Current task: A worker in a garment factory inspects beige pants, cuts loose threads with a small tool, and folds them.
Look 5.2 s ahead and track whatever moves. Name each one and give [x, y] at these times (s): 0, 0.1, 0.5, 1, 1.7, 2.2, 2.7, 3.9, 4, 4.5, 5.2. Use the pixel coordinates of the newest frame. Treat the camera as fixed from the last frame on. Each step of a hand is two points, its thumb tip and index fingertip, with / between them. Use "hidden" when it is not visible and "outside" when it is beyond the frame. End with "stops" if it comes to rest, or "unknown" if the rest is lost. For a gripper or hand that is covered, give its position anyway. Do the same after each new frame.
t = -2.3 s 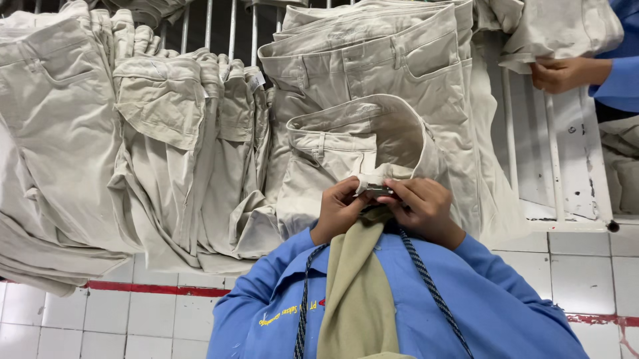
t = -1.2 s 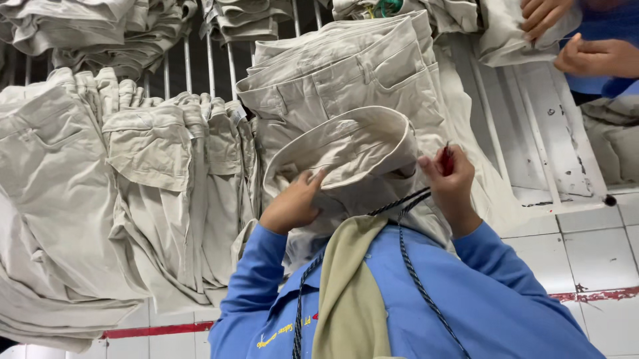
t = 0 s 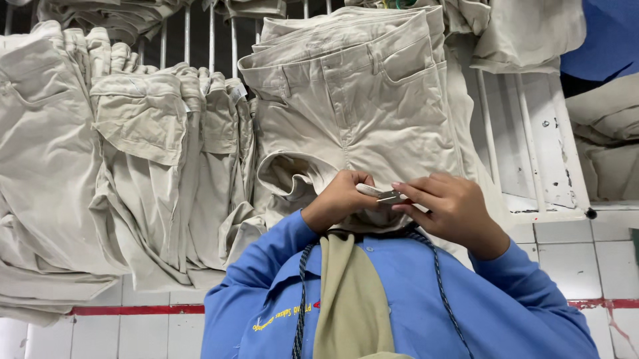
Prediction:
beige pants: [315, 189] [315, 191] [313, 192] [309, 204] [300, 224] [311, 207] [368, 186] [359, 152] [354, 152] [349, 146] [355, 155]
red thread snips: [397, 197] [400, 197] [400, 205] [405, 217] [389, 231] [402, 218] [479, 154] [480, 203] [483, 198] [424, 170] [395, 186]
left hand: [386, 209]/[376, 200] [388, 213]/[378, 203] [388, 218]/[378, 208] [386, 228]/[377, 218] [373, 254]/[373, 241] [382, 231]/[381, 218] [335, 173]/[319, 143] [275, 214]/[274, 207] [278, 208]/[275, 201] [312, 166]/[276, 132] [343, 175]/[346, 168]
right hand: [397, 208]/[398, 192] [403, 205]/[404, 193] [401, 213]/[403, 199] [407, 224]/[406, 212] [394, 244]/[386, 238] [392, 235]/[393, 219] [474, 166]/[472, 162] [456, 209]/[467, 210] [461, 203]/[471, 205] [412, 173]/[407, 172] [380, 190]/[381, 172]

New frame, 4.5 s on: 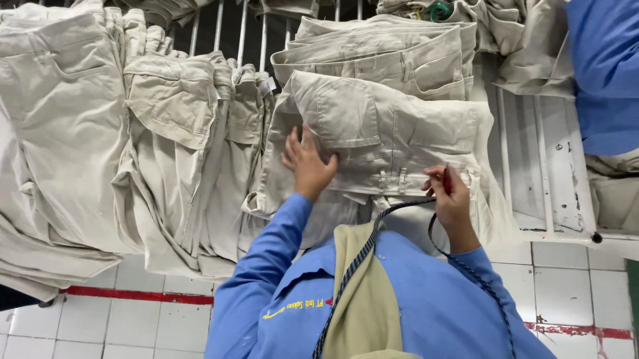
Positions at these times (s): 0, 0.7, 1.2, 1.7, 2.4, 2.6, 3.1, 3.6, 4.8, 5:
beige pants: [374, 150] [383, 158] [387, 170] stops
red thread snips: [446, 179] [420, 192] [402, 198] [403, 194] [410, 202] [409, 198] [408, 199] [411, 202] [383, 231] [395, 242]
left hand: [335, 165]/[305, 129] [368, 176]/[373, 170] [363, 192]/[365, 191] [371, 190]/[376, 181] [375, 193]/[378, 187] [377, 194]/[380, 189] [378, 194]/[381, 190] [376, 202]/[383, 194] [377, 225]/[387, 190] [355, 206]/[352, 202]
right hand: [434, 181]/[429, 180] [405, 194]/[407, 177] [387, 208]/[399, 190] [387, 202]/[400, 186] [393, 206]/[407, 191] [396, 202]/[407, 190] [394, 204]/[407, 193] [399, 206]/[411, 196] [379, 240]/[380, 226] [383, 234]/[391, 237]

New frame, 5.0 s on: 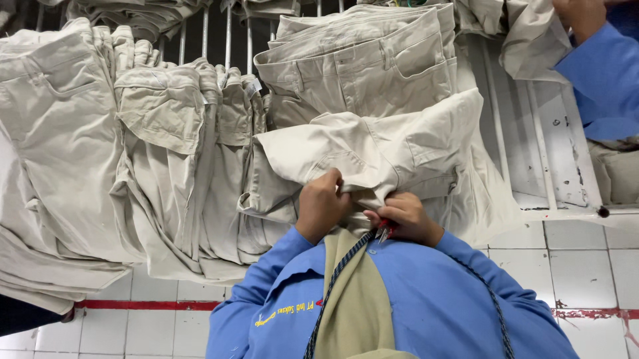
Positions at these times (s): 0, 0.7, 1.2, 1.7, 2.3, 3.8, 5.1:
red thread snips: [384, 227] [397, 203] [387, 225] [380, 189] [369, 194] [372, 180] [395, 173]
left hand: [343, 196]/[340, 191] [350, 192]/[346, 188] [351, 176]/[348, 187] [347, 172]/[339, 182] [342, 169]/[345, 180] [344, 169]/[338, 168] [366, 197]/[371, 177]
right hand: [371, 220]/[380, 223] [378, 198]/[392, 206] [369, 221]/[383, 226] [368, 196]/[381, 204] [361, 206]/[357, 189] [362, 185]/[370, 196] [368, 179]/[371, 185]

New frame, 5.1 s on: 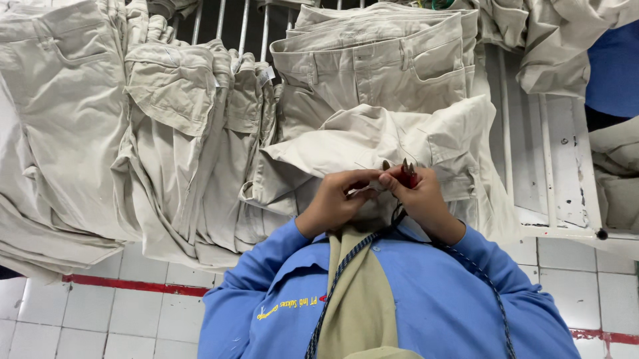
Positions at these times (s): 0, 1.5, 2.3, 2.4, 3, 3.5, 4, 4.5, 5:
beige pants: [371, 155] [362, 166] [372, 167] [369, 167] [361, 168] [359, 167] [366, 167] stops
red thread snips: [407, 175] [374, 204] [383, 210] [381, 210] [436, 188] [465, 136] [381, 210] [365, 212] [394, 192]
left hand: [376, 197]/[383, 177] [361, 219]/[357, 202] [366, 226]/[367, 203] [366, 225]/[367, 204] [358, 217]/[362, 203] [339, 215]/[334, 204] [350, 213]/[359, 197] [332, 185]/[343, 176] [360, 185]/[364, 188]
right hand: [380, 178]/[382, 185] [367, 217]/[371, 203] [375, 220]/[383, 209] [370, 219]/[378, 208] [466, 192]/[409, 194] [462, 138]/[458, 162] [371, 208]/[364, 199] [364, 207]/[359, 195] [374, 191]/[374, 197]

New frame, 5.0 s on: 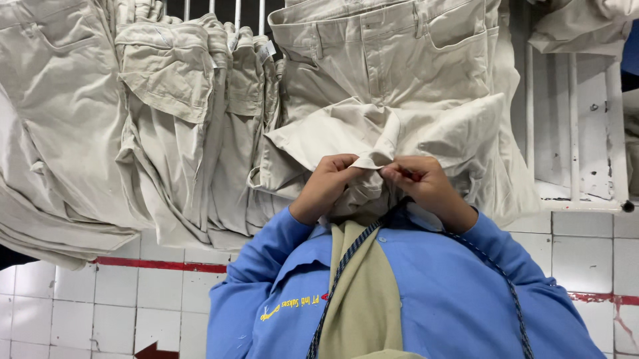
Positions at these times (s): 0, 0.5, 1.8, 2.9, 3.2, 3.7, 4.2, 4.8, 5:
red thread snips: [407, 177] [404, 187] [409, 187] [424, 158] [408, 182] [401, 182] [399, 182] [429, 181] [409, 185]
left hand: [371, 172]/[375, 175] [374, 169]/[380, 176] [385, 168]/[389, 169] [376, 169]/[383, 163] [377, 170]/[385, 162] [384, 167]/[389, 161] [378, 168]/[384, 159] [384, 164]/[387, 158] [382, 161]/[388, 157]
right hand: [386, 177]/[386, 183] [382, 186]/[382, 185] [394, 195]/[401, 185] [407, 184]/[405, 142] [396, 197]/[400, 176] [387, 195]/[388, 179] [388, 194]/[391, 177] [403, 211]/[400, 176] [382, 192]/[380, 185]

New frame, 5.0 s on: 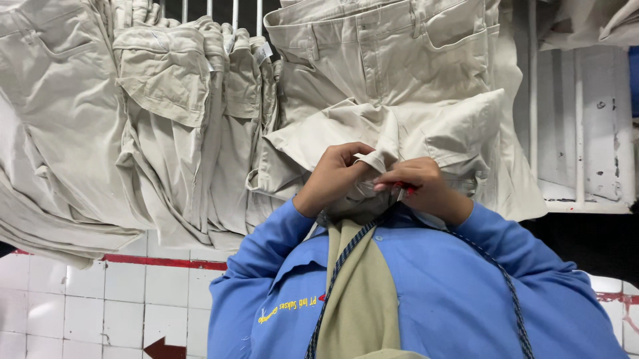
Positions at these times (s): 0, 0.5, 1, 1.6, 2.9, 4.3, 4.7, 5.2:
beige pants: [377, 148] [380, 145] [382, 148] [382, 145] [379, 145] [378, 146] [381, 146] [375, 166]
red thread snips: [404, 189] [405, 183] [404, 186] [400, 197] [401, 182] [372, 198] [415, 185] [417, 160]
left hand: [379, 164]/[385, 160] [379, 162]/[383, 157] [382, 165]/[386, 155] [373, 169]/[379, 158] [378, 167]/[383, 166] [344, 164]/[347, 163] [375, 176]/[384, 159] [386, 171]/[381, 173]
right hand: [377, 196]/[375, 189] [394, 194]/[399, 172] [389, 195]/[400, 180] [370, 216]/[376, 180] [386, 192]/[396, 179] [368, 203]/[368, 188] [382, 196]/[391, 200] [388, 194]/[410, 188]

